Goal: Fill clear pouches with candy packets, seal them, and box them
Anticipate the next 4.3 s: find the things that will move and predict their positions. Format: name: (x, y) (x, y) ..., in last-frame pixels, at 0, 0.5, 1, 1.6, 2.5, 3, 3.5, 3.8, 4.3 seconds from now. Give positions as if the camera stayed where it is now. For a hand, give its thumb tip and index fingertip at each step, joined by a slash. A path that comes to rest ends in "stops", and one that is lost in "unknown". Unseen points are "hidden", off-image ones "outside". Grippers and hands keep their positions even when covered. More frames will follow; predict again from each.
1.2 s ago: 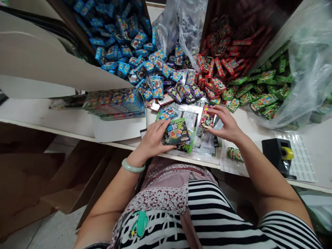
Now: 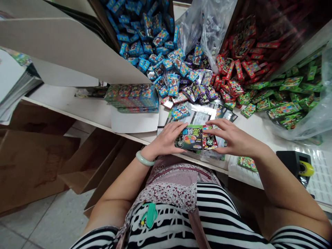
black and green printed pouch: (189, 138) (188, 134) (187, 132) (191, 134) (180, 131) (180, 133) (180, 135) (183, 140) (182, 138)
red candy packet: (209, 138) (208, 133) (208, 130) hidden hidden hidden hidden hidden hidden
purple candy packet: hidden hidden hidden hidden (212, 108) (200, 116) (200, 130) (201, 139) hidden
left hand: (187, 152)/(189, 123) (187, 151)/(189, 122) (187, 149)/(187, 119) (190, 149)/(189, 120) (182, 145)/(176, 116) (180, 149)/(175, 120) (180, 151)/(177, 121) (183, 155)/(181, 125) (183, 154)/(179, 125)
right hand: (213, 146)/(202, 132) (212, 142)/(202, 128) (211, 141)/(203, 125) (205, 139)/(199, 129) (212, 100)/(209, 97) (196, 123)/(206, 109) (204, 141)/(196, 123) (204, 148)/(192, 131) (196, 125)/(190, 123)

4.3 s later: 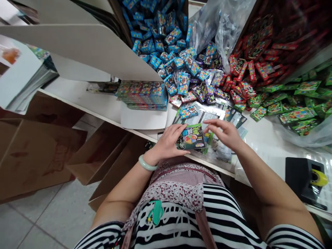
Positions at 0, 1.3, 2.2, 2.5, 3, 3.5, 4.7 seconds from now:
black and green printed pouch: (191, 137) (190, 136) (187, 135) (189, 136) (190, 134) (196, 147) (192, 151)
blue candy packet: (188, 112) (207, 132) (206, 132) (208, 132) (202, 129) hidden hidden
left hand: (190, 153)/(189, 124) (188, 150)/(186, 122) (188, 151)/(184, 121) (189, 152)/(186, 122) (191, 149)/(184, 122) (191, 139)/(187, 123) (193, 130)/(189, 131)
right hand: (206, 125)/(199, 123) (209, 135)/(211, 120) (207, 130)/(208, 118) (208, 128)/(207, 117) (203, 132)/(200, 120) (207, 136)/(215, 121) (197, 132)/(202, 133)

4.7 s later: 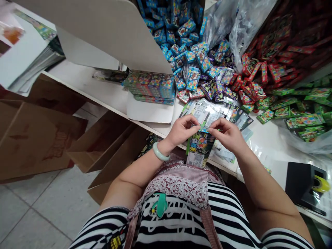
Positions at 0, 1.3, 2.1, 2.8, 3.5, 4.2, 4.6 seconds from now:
black and green printed pouch: (199, 147) (202, 145) (203, 144) (206, 147) (204, 147) stops
left hand: (202, 126)/(198, 127) (197, 128)/(196, 126) (199, 128)/(196, 125) (204, 130)/(202, 128) (206, 128)/(204, 131) (209, 130)/(203, 128) (201, 149)/(202, 137)
right hand: (206, 128)/(210, 130) (250, 139)/(249, 137) (252, 143)/(249, 139) (263, 131)/(260, 130) (209, 127)/(209, 129) (207, 126)/(209, 126) (204, 130)/(207, 131)

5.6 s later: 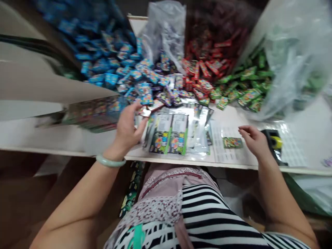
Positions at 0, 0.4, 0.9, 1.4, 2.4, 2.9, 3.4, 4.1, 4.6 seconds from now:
long green candy packet: (232, 142) (232, 142) (232, 142) (234, 150) stops
left hand: (148, 119)/(143, 103) (216, 132)/(216, 127) (218, 130)/(218, 128) (220, 131)/(220, 125) (220, 131)/(223, 129) (223, 131)/(222, 132) stops
right hand: (239, 131)/(238, 130) (229, 124)/(227, 119) (240, 128)/(242, 123) (241, 133)/(240, 129) (242, 134)/(241, 134) (240, 133)/(240, 135) (240, 134)/(240, 134) (234, 132)/(236, 135) (235, 132)/(237, 134)

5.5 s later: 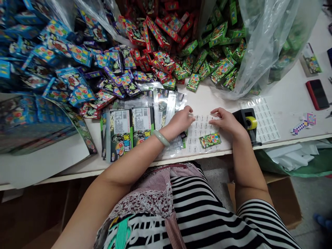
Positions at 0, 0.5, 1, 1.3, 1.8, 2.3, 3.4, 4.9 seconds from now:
clear sticker sheet: (203, 133) (207, 133) (205, 135) (200, 140) stops
black and green printed pouch: (121, 134) (121, 134) (121, 134) (121, 134) (121, 134) (126, 137) (103, 147) (123, 183)
left hand: (194, 119)/(193, 114) (196, 134)/(198, 134) (194, 135)/(200, 133) (194, 135)/(199, 132) (151, 138)/(152, 126) (135, 148)/(114, 132) (84, 157)/(84, 140) (95, 160)/(92, 153)
right hand: (209, 122)/(211, 115) (215, 122)/(217, 111) (221, 122)/(221, 112) (220, 125)/(218, 120) (164, 119)/(164, 116) (122, 128)/(116, 115) (106, 167)/(114, 152) (119, 155)/(126, 145)

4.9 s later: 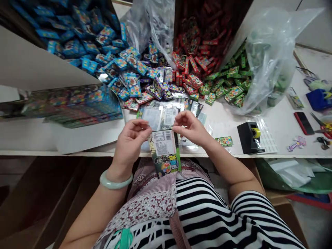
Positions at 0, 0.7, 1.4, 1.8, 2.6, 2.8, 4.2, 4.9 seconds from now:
black and green printed pouch: (165, 151) (158, 158) (161, 151) (164, 149) (163, 153) (161, 153) (156, 125) (161, 126)
small green candy packet: (210, 99) (210, 99) (210, 99) (210, 99) (210, 99) (210, 99) (210, 102) (214, 106)
left hand: (150, 130)/(148, 125) (151, 133)/(148, 138) (151, 132)/(150, 131) (153, 132)/(151, 129) (158, 132)/(158, 132) (156, 133)/(157, 133) (139, 127)/(132, 122) (163, 136)/(165, 117)
right hand: (170, 128)/(173, 123) (162, 132)/(169, 134) (218, 115)/(216, 112) (230, 124)/(228, 123) (171, 131)/(177, 131) (155, 130)/(163, 129) (211, 107)/(210, 107) (210, 112)/(212, 101)

